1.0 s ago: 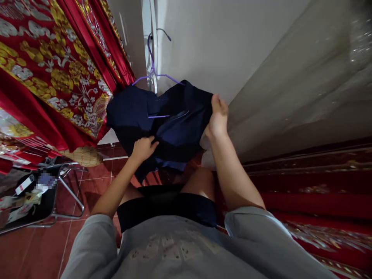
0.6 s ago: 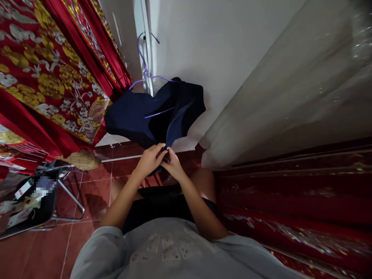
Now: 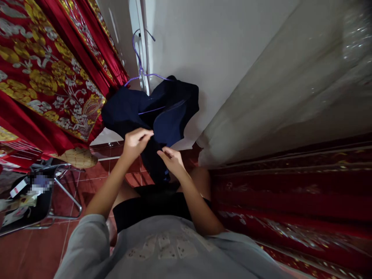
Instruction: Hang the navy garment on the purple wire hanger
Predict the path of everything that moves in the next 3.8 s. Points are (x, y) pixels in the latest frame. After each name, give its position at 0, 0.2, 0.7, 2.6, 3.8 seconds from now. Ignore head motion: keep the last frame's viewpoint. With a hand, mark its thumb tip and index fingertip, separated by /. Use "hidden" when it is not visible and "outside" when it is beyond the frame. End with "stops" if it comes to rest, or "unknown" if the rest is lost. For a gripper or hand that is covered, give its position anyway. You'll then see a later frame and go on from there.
navy garment: (156, 122) (157, 122) (156, 128) (147, 139) (157, 145)
left hand: (150, 131)/(152, 133) (142, 102)/(143, 105) (139, 94)/(141, 96) (123, 120)/(120, 121) (125, 148)/(120, 153)
right hand: (157, 151)/(164, 158) (156, 153)/(163, 159) (156, 125)/(153, 116) (164, 122)/(166, 125) (161, 109)/(155, 105)

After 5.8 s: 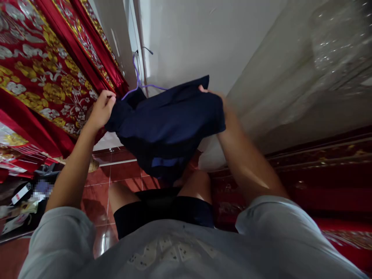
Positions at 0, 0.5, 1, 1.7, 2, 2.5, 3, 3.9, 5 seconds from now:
navy garment: (163, 128) (161, 131) (141, 141) (144, 136) (146, 133) (145, 130) (144, 128) (155, 126) (155, 123)
purple wire hanger: (141, 88) (140, 92) (110, 101) (161, 89) (142, 80) (146, 88) stops
left hand: (118, 98)/(119, 98) (118, 108)/(118, 111) (121, 108)/(115, 113) (110, 117)/(120, 120) (125, 135)/(120, 129) (137, 148)/(134, 146) (140, 150)/(136, 147) (152, 153)/(154, 154) (127, 97)/(129, 99)

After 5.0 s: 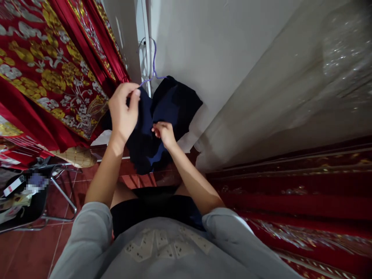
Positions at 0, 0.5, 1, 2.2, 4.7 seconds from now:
navy garment: (158, 120) (159, 124) (164, 123) (150, 144) (164, 128)
left hand: (132, 91)/(134, 93) (126, 136)/(129, 138) (135, 142)/(139, 146) (118, 139)/(112, 147) (120, 96)/(121, 91)
right hand: (154, 121)/(154, 129) (157, 135)/(156, 142) (145, 147)/(146, 130) (162, 115)/(168, 119) (209, 89)/(207, 97)

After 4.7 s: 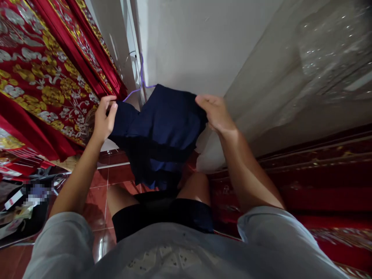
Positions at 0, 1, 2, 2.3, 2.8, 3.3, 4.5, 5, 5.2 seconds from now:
navy garment: (160, 133) (141, 158) (153, 138) (153, 129) (154, 129) (160, 132) (159, 136) (136, 152) (137, 164)
purple wire hanger: (143, 90) (114, 129) (141, 98) stops
left hand: (116, 106)/(117, 101) (115, 127)/(112, 127) (151, 147)/(151, 143) (155, 149)/(156, 150) (155, 152)/(158, 147) (148, 104)/(141, 95) (140, 120)/(141, 123) (117, 136)/(113, 125) (127, 143)/(119, 131)
right hand: (199, 95)/(198, 102) (168, 129)/(168, 134) (200, 104)/(192, 104) (175, 143)/(177, 134) (155, 155)/(154, 155) (152, 151)/(154, 151) unknown

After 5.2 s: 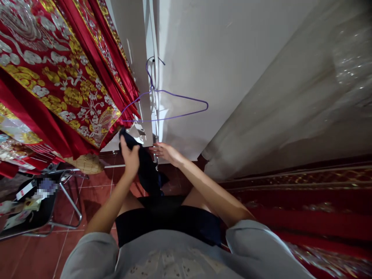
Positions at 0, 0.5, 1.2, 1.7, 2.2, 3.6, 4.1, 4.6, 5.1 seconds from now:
navy garment: (145, 167) (163, 167) (169, 161) (168, 151) (162, 154) (168, 140) (168, 140) (165, 142) (159, 149)
purple wire hanger: (156, 102) (156, 102) (156, 102) (156, 102) (156, 102) (153, 95) (150, 97) (153, 100) (125, 114)
left hand: (137, 145)/(130, 132) (151, 142)/(155, 143) (136, 139)/(138, 142) (158, 162)/(158, 155) (129, 162)/(125, 169) (124, 111)/(127, 112) (119, 106)/(122, 108) (131, 105)/(132, 109) (126, 113)/(126, 114)
right hand: (156, 143)/(153, 146) (153, 150)/(153, 149) (166, 138)/(159, 139) (163, 119)/(154, 109) (173, 122)/(174, 124) (203, 103)/(201, 101) unknown

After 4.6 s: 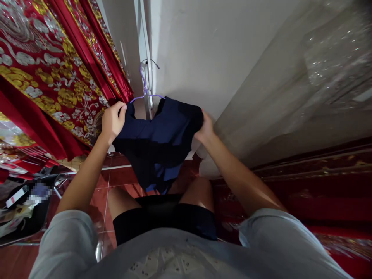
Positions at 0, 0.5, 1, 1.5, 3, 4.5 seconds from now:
navy garment: (159, 141) (154, 148) (153, 196) (154, 135) (164, 134) (165, 134)
purple wire hanger: (146, 101) (120, 115) (151, 146) (157, 80) (160, 98) (160, 98)
left hand: (125, 106)/(127, 110) (120, 114)/(121, 115) (168, 129)/(168, 131) (132, 142)/(133, 139) (162, 167)/(161, 167) (125, 131)/(127, 133)
right hand: (199, 106)/(178, 119) (183, 118)/(163, 126) unknown

